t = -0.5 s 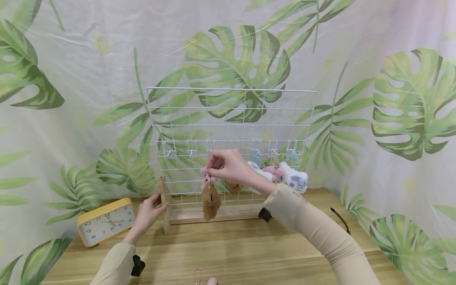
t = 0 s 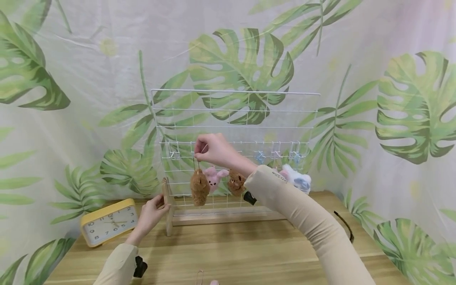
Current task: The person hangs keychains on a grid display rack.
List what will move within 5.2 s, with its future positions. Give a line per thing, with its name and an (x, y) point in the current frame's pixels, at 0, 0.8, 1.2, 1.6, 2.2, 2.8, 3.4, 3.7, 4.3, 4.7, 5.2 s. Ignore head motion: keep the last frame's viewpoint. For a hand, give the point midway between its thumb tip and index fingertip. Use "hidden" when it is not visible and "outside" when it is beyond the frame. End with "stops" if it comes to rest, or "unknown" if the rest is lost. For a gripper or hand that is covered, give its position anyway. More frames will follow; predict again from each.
pink plush bunny keychain: (214, 283) (214, 283) (214, 283) (214, 283) (214, 283) (214, 283) (213, 284) (207, 281) (191, 222) (176, 191) (176, 179)
right hand: (189, 155) (189, 155) (191, 196) (198, 251) (193, 268) (195, 266) (195, 260) (194, 253) (180, 192) (164, 162) (163, 152)

